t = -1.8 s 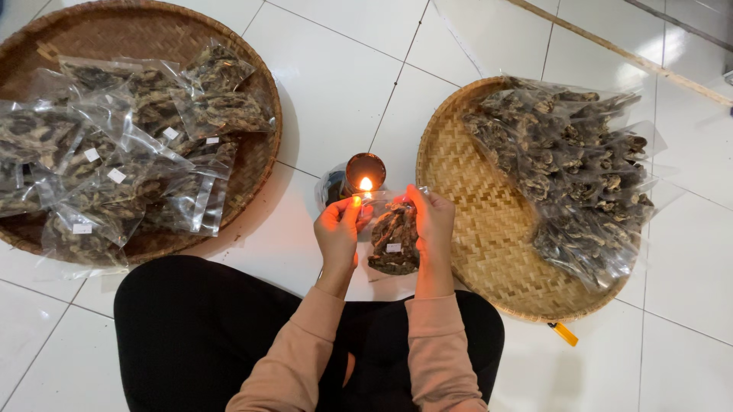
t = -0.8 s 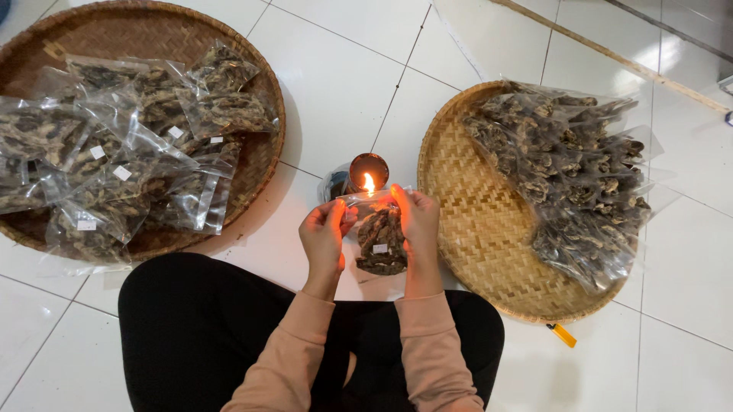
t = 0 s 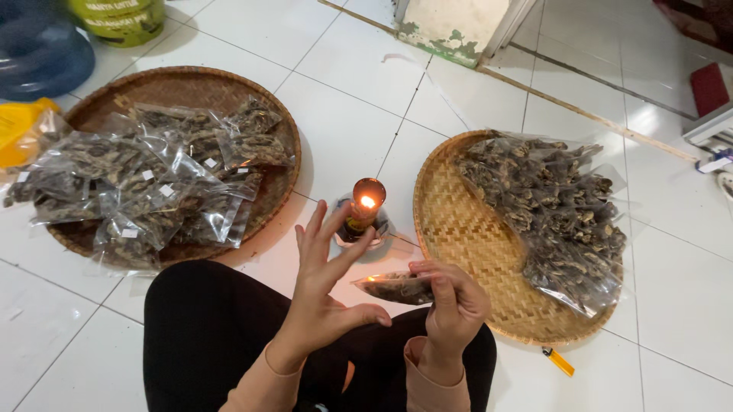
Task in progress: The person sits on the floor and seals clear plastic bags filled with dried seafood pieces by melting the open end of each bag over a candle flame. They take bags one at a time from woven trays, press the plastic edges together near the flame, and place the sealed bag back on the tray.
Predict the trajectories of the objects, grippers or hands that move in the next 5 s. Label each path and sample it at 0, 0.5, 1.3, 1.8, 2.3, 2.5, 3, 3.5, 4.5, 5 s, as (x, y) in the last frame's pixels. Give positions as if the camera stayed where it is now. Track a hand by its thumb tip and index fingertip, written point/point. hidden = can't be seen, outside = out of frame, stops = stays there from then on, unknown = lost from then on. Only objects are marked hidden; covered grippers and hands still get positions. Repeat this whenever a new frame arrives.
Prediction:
clear plastic bag of dried seafood: (399, 287) (394, 286) (276, 260) (208, 140) stops
clear plastic bag of dried seafood: (573, 278) (573, 278) (573, 278) (573, 278) (597, 263) (612, 273) (470, 330) (408, 328) (355, 260) (357, 257)
left hand: (394, 323)/(376, 232) (393, 290)/(398, 269) (269, 225)/(268, 219) unknown
right hand: (441, 273)/(427, 277) (437, 271)/(425, 274) (438, 267)/(451, 237) (584, 294)/(605, 307) (604, 283)/(609, 281) (659, 278)/(657, 280) (518, 379)/(511, 372) (440, 384)/(428, 356) (429, 308)/(432, 307) (422, 293)/(431, 288)

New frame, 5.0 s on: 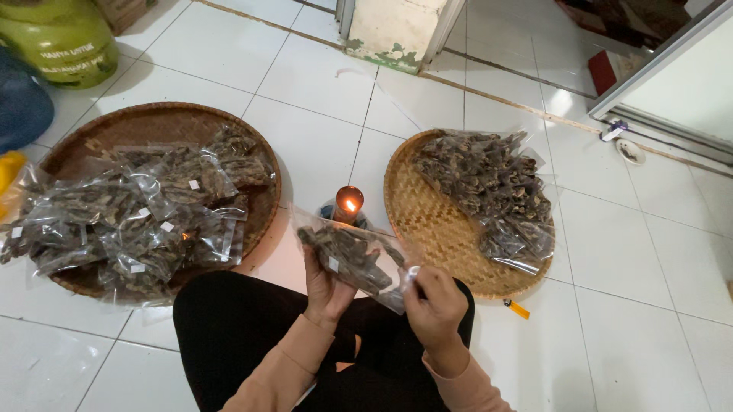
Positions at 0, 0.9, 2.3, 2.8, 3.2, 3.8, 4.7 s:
clear plastic bag of dried seafood: (352, 257) (357, 273) (356, 278) (354, 275) (332, 260) (356, 275) (351, 273)
left hand: (307, 245)/(344, 225) (326, 266)/(355, 248) (330, 273)/(350, 262) (333, 271)/(351, 263) (319, 265)/(332, 257) (332, 280)/(355, 267) (338, 275)/(360, 267)
right hand: (405, 274)/(412, 270) (397, 280)/(394, 269) (398, 301)/(407, 303) (405, 292)/(384, 264) (438, 317)/(460, 307) (402, 314)/(402, 299) (398, 304)/(396, 286)

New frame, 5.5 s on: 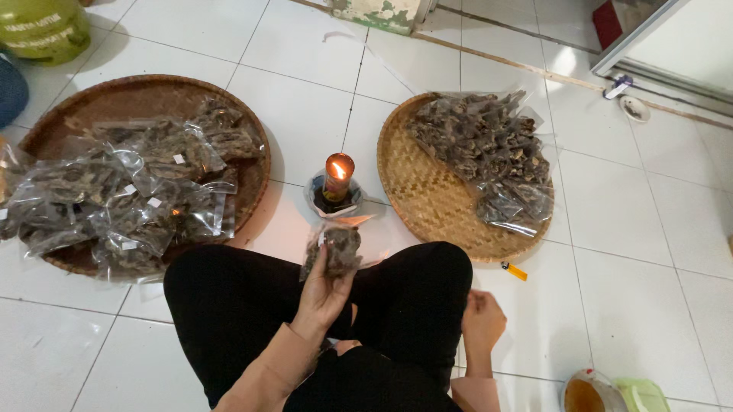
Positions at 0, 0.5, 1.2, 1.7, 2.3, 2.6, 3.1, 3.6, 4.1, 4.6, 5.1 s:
clear plastic bag of dried seafood: (333, 251) (340, 239) (361, 283) (362, 301) (358, 315) (359, 309) (359, 288) (355, 285) (362, 290) (364, 280) (352, 260)
left hand: (319, 246)/(335, 237) (340, 253)/(371, 240) (367, 270)/(365, 260) (342, 270)/(346, 272) (332, 277)/(334, 265) (336, 300)/(343, 289) (335, 291)/(340, 269) (339, 288)/(340, 270) (358, 284)/(358, 279) (356, 276)/(358, 269) (336, 253)/(340, 249)
right hand: (468, 293)/(471, 292) (391, 237)/(386, 229) (385, 253)/(376, 250) (386, 272)/(377, 272) (397, 279)/(393, 272) (397, 287)/(389, 281) (389, 282)/(384, 269) (389, 281)/(379, 273) (379, 278)/(369, 271) (371, 271)/(367, 264) (392, 248)/(396, 228)

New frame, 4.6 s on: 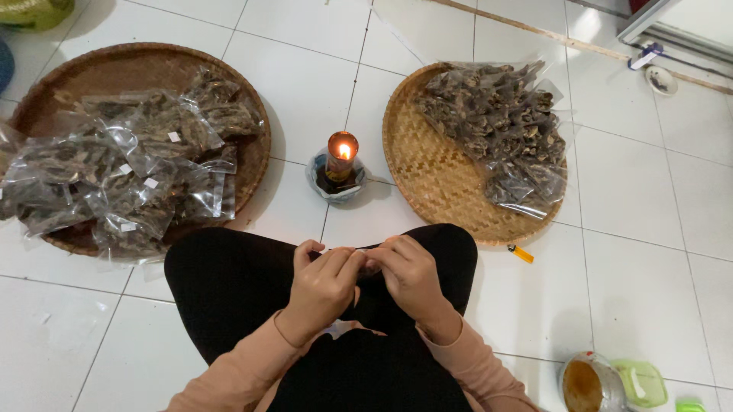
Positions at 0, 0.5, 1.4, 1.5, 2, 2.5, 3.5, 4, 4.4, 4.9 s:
clear plastic bag of dried seafood: (368, 269) (355, 248) (368, 246) (363, 251) (362, 247) (369, 248) (361, 254) (361, 253) (361, 248) (354, 245)
left hand: (360, 265)/(361, 257) (339, 240)/(342, 237) (329, 239)/(330, 235) (327, 232)/(327, 232) (340, 226)/(329, 213) (343, 239)/(344, 226) (346, 252)/(348, 237) (353, 240)/(354, 225) (349, 212)/(346, 210) (349, 212)/(345, 211)
right hand: (375, 259)/(370, 252) (398, 236)/(402, 214) (402, 228)/(398, 225) (393, 226)/(395, 229) (392, 225)/(395, 228) (398, 229)/(401, 232) (376, 238)/(372, 232) (379, 231)/(374, 230) (374, 208)/(368, 209) (363, 206)/(358, 204)

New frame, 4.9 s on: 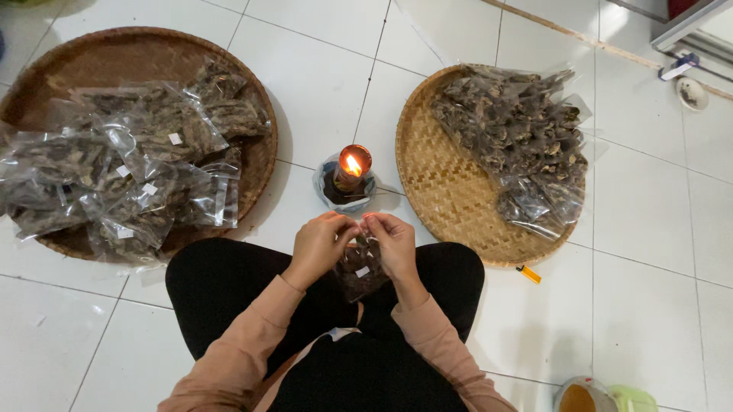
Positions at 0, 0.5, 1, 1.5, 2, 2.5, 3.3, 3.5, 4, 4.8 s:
clear plastic bag of dried seafood: (360, 263) (355, 244) (351, 239) (351, 234) (353, 233) stops
left hand: (357, 231)/(352, 228) (345, 212)/(345, 214) (339, 204)/(336, 206) (334, 201)/(331, 203) (336, 199)/(335, 203) (341, 195)/(338, 199) (343, 191)/(340, 195) (344, 191)/(340, 194) (341, 192)/(339, 196) (337, 195)/(336, 200)
right hand: (371, 220)/(366, 217) (363, 209)/(357, 207) (359, 200)/(355, 200) (356, 191)/(355, 192) (358, 189)/(358, 189) (362, 186)/(363, 187) (369, 183)/(370, 184) (371, 183)/(370, 185) (370, 184)/(369, 184) (364, 186)/(364, 187)

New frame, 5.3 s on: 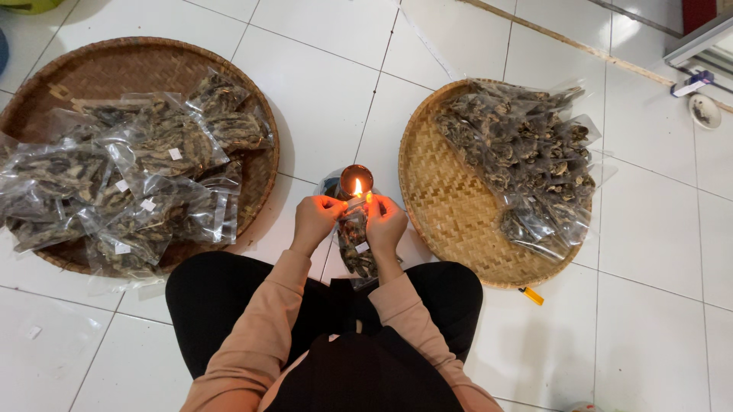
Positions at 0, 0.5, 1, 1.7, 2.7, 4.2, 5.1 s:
clear plastic bag of dried seafood: (359, 240) (361, 238) (362, 236) (364, 237) (368, 237) (380, 237) (388, 237)
left hand: (344, 204)/(340, 207) (345, 204)/(344, 207) (344, 203)/(343, 207) (341, 205)/(342, 208) (341, 206)/(343, 211) (350, 203)/(353, 204) (360, 203)/(361, 202)
right hand: (372, 196)/(372, 198) (378, 195)/(377, 197) (380, 194)/(379, 196) (385, 193)/(382, 197) (390, 189)/(387, 192) (405, 191)/(400, 194) (415, 192)/(409, 196)

